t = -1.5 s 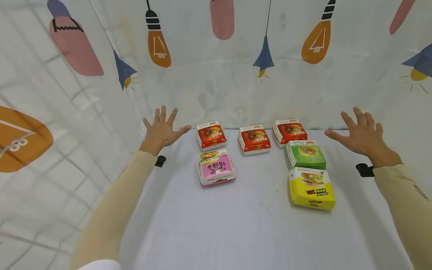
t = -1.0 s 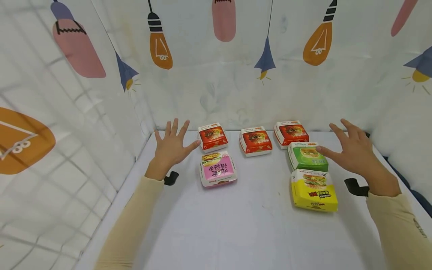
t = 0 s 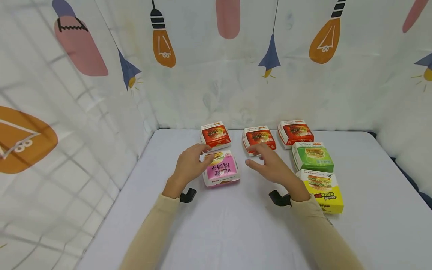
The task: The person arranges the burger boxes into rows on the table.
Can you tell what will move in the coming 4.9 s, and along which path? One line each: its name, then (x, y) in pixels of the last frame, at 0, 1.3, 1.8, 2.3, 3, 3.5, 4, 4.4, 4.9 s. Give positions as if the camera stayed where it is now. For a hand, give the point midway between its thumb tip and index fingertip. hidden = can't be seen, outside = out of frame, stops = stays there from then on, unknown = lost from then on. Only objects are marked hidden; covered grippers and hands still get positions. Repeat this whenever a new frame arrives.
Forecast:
left hand: (205, 154) (211, 167) (210, 169) (211, 169) (209, 168) (205, 168) (202, 167) stops
right hand: (240, 157) (227, 170) stops

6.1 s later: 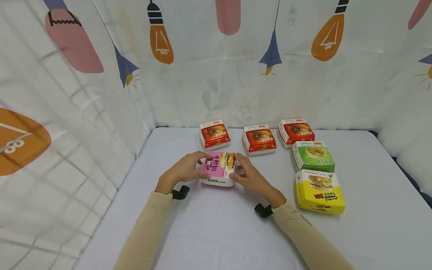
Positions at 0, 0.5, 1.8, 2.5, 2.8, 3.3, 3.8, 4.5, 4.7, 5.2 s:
left hand: (204, 168) (203, 169) (203, 166) (205, 166) (203, 166) (203, 166) (202, 166) (201, 164) (199, 158) (194, 144)
right hand: (225, 165) (223, 166) (226, 168) (223, 168) (223, 169) (222, 169) (221, 170) (222, 168) (225, 164) (227, 148)

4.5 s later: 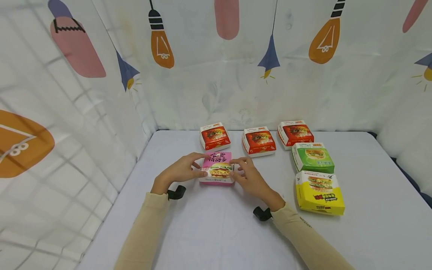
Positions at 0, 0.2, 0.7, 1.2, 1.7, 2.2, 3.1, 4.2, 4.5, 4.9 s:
left hand: (201, 166) (199, 160) (195, 146) (193, 138) (195, 136) (199, 137) (202, 135) (204, 134) stops
right hand: (222, 169) (225, 166) (227, 150) (219, 136) (215, 136) (216, 138) (219, 136) stops

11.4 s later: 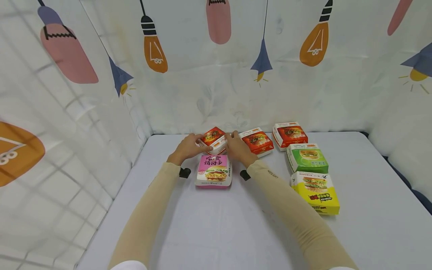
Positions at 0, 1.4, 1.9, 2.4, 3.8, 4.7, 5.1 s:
left hand: (202, 142) (201, 143) (200, 144) (199, 144) (247, 137) (245, 147) (245, 148)
right hand: (218, 140) (221, 142) (220, 142) (220, 142) (264, 138) (264, 143) (265, 144)

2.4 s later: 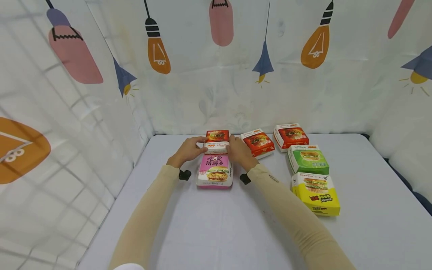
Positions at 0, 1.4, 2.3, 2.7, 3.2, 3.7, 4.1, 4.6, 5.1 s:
left hand: (201, 144) (248, 138) (247, 148) stops
right hand: (222, 143) (265, 138) (265, 144) (266, 145) (267, 146) (266, 143) stops

